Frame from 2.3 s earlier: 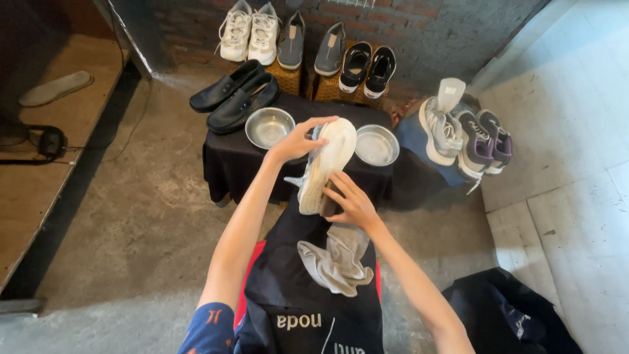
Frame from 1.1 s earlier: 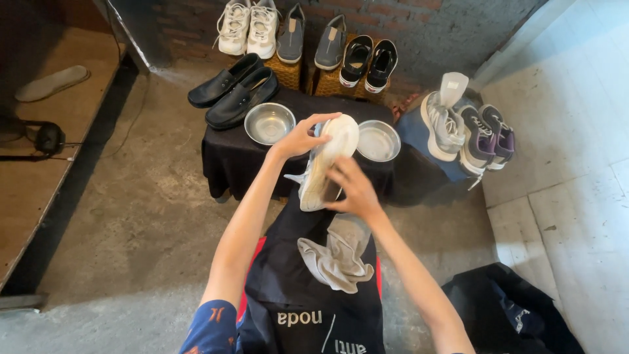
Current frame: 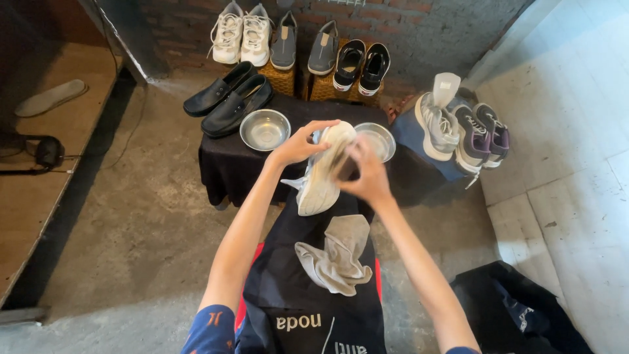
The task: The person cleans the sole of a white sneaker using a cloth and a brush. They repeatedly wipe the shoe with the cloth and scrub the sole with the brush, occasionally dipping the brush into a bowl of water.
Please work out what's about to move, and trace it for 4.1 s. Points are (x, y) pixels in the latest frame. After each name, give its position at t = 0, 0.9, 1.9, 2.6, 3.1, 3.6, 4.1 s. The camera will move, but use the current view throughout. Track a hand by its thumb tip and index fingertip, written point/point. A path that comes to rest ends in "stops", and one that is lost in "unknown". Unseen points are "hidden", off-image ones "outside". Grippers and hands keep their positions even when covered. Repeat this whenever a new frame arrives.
brown wooden shoe brush: (345, 164) (334, 179) (318, 187) (334, 152) (343, 153) (340, 173) (337, 184)
right hand: (328, 180)/(344, 146) (320, 193)/(329, 160) (305, 207)/(316, 172) (313, 155)/(346, 136) (320, 156)/(353, 137) (325, 184)/(342, 156) (319, 196)/(338, 169)

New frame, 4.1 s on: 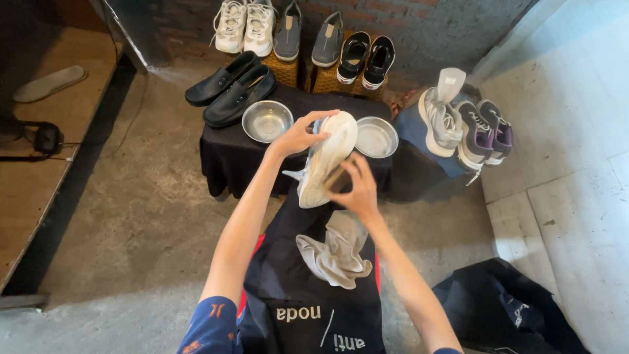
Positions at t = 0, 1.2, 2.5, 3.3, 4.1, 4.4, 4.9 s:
brown wooden shoe brush: (340, 178) (333, 181) (344, 157) (355, 138) (336, 158) (315, 190) (312, 192)
right hand: (322, 189)/(342, 162) (318, 201)/(328, 167) (327, 172)/(339, 136) (336, 149)/(363, 118) (318, 163)/(346, 139) (302, 208)/(310, 176) (299, 211)/(307, 179)

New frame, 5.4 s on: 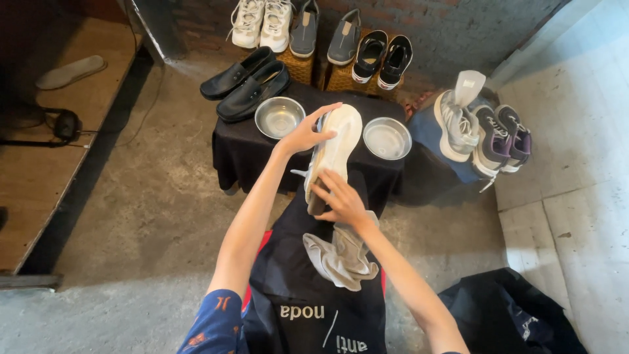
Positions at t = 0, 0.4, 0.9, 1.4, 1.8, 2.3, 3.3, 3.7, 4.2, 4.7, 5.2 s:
brown wooden shoe brush: (318, 198) (314, 196) (313, 196) (342, 179) (369, 148) (355, 169) (364, 140) (367, 132) (385, 124) (353, 136) (380, 114)
left hand: (337, 133)/(341, 103) (340, 132)/(344, 103) (340, 134)/(345, 105) (342, 137)/(347, 107) (346, 139)/(350, 108) (344, 139)/(349, 107) (347, 151)/(354, 114) (349, 154)/(355, 116) (349, 158)/(355, 117) (346, 159)/(355, 117) (347, 158)/(351, 112)
right hand: (307, 217)/(309, 185) (303, 211)/(310, 182) (301, 215)/(306, 185) (323, 192)/(344, 159) (349, 148)/(383, 131) (336, 176)/(362, 155) (343, 146)/(376, 123) (346, 138)/(378, 114) (369, 123)/(399, 113) (333, 147)/(361, 113) (362, 115)/(390, 104)

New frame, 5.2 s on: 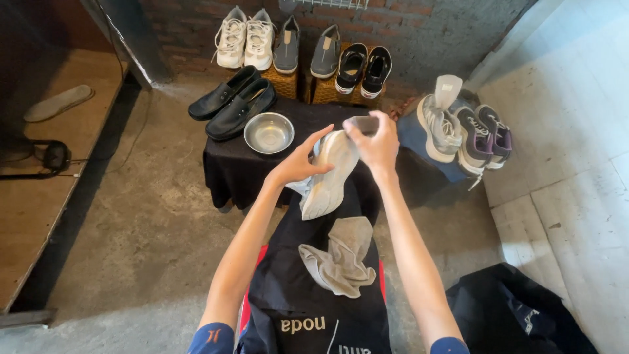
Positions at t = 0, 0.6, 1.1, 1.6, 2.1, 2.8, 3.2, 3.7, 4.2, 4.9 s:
brown wooden shoe brush: (362, 125) (341, 140) (365, 132) (357, 139) (344, 154) (348, 165) (362, 149) (364, 138) (346, 154) (356, 133)
left hand: (333, 169)/(333, 125) (336, 170)/(339, 130) (333, 171)/(337, 130) (337, 171)/(341, 131) (338, 170)/(343, 128) (333, 165)/(336, 125) (334, 165)/(337, 125) (329, 166)/(330, 125) stops
right hand: (344, 127)/(370, 114) (325, 149)/(345, 118) (347, 133)/(374, 119) (339, 139)/(367, 122) (324, 165)/(348, 134) (328, 173)/(356, 146) (343, 149)/(372, 135) (345, 140)/(373, 124) (327, 159)/(352, 138) (336, 138)/(362, 118)

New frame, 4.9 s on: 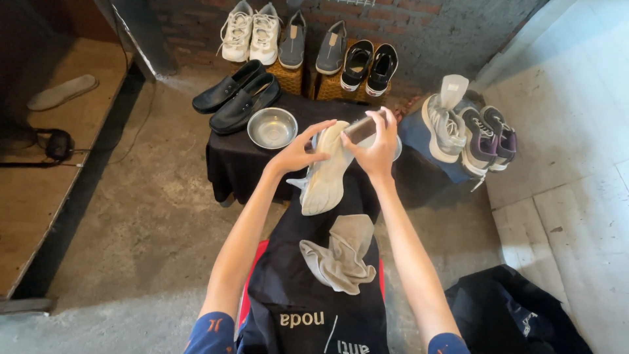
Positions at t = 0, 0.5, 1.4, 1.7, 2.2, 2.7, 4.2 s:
brown wooden shoe brush: (362, 129) (347, 169) (359, 136) (335, 185) (335, 193) (335, 187) (336, 186)
right hand: (342, 133)/(369, 113) (328, 172)/(349, 150) (339, 143)/(364, 117) (324, 203)/(325, 167) (323, 216)/(326, 176) (326, 206)/(327, 168) (328, 204)/(333, 171)

